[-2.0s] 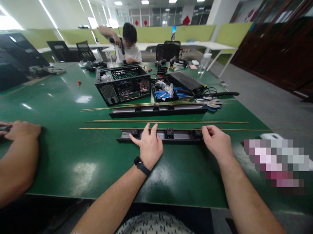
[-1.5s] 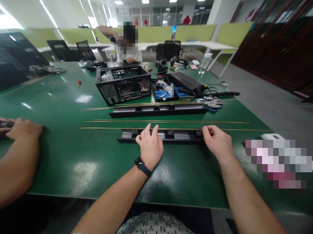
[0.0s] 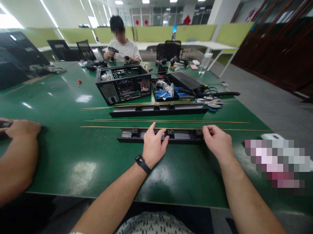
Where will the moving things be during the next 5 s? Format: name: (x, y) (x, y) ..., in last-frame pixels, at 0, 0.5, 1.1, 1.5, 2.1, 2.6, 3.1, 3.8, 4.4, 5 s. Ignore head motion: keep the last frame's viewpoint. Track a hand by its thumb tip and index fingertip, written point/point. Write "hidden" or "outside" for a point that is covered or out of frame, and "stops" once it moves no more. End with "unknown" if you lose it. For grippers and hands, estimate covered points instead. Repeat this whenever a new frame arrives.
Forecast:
right hand: (204, 127)/(203, 130) (204, 128)/(203, 130) (206, 127)/(204, 130) (203, 128)/(202, 130) (207, 127)/(205, 130) (205, 126)/(203, 131) (232, 123)/(229, 128) (269, 143)/(262, 150) (217, 122)/(219, 124) (213, 125)/(213, 129)

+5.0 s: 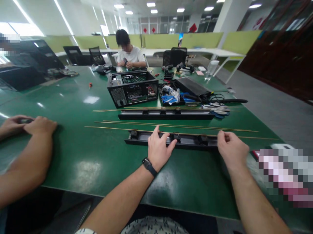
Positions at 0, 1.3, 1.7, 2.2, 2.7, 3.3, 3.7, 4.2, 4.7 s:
long thin brass rod: (176, 133) (182, 133) (183, 133) (181, 133) (176, 133) (172, 133) (169, 133) (167, 133) (166, 133)
left hand: (174, 140)/(170, 135) (142, 134)/(143, 128) (146, 135)/(147, 129) (170, 138)/(162, 130) (168, 138)/(161, 128) stops
right hand: (220, 132)/(219, 136) (219, 133)/(218, 136) (219, 133)/(217, 136) (219, 133)/(217, 136) (219, 134)/(217, 136) (217, 134)/(214, 137) (215, 134)/(212, 137) (214, 134)/(213, 138) (213, 136)/(213, 138)

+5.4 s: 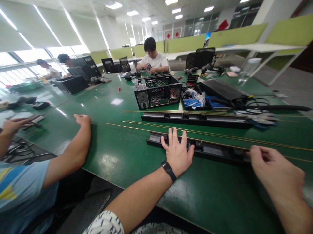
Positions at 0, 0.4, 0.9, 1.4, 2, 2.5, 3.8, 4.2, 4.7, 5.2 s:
long thin brass rod: (187, 138) (180, 137) (177, 137) (169, 135) (165, 134) (164, 134) stops
right hand: (252, 149)/(252, 153) (248, 149)/(247, 149) (249, 147)/(247, 149) (250, 148)/(247, 149) (250, 148)/(246, 150) (247, 148)/(243, 149) (251, 147)/(247, 150) (248, 150)/(248, 151) (247, 152)/(250, 152) (261, 149)/(259, 152)

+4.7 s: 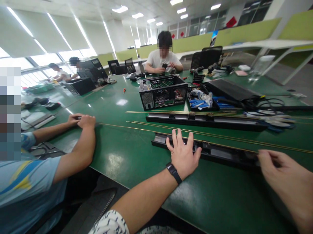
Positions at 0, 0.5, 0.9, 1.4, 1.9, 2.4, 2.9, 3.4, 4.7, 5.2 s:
long thin brass rod: (167, 134) (168, 134) (169, 135) (173, 136) (178, 137) (187, 139) (186, 139) (188, 139) (195, 140) (198, 141)
right hand: (259, 156)/(262, 156) (276, 154)/(273, 157) (269, 153)/(266, 156) (270, 153)/(266, 158) (273, 153)/(269, 158) (274, 154)/(272, 159) (267, 151)/(261, 157) (270, 152)/(264, 158) (264, 150)/(260, 154) (272, 151)/(267, 155)

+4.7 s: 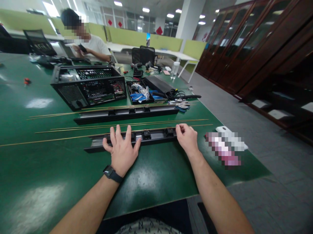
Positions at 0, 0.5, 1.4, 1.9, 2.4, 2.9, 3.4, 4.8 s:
long thin brass rod: (137, 131) (140, 131) (143, 130) (144, 131) (145, 130) (147, 130) (150, 130) (152, 129)
right hand: (177, 125)/(176, 128) (180, 125)/(179, 128) (180, 125)/(178, 128) (179, 125)/(177, 128) (178, 126)/(177, 128) (180, 125)/(179, 129) (180, 125)/(179, 128) (183, 125)/(182, 129)

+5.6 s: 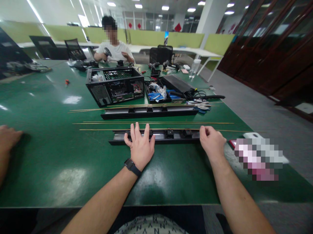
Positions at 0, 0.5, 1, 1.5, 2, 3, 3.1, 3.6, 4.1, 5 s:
long thin brass rod: (172, 129) (174, 129) (174, 129) (174, 130) (174, 130) (175, 129) (177, 130) (179, 130) stops

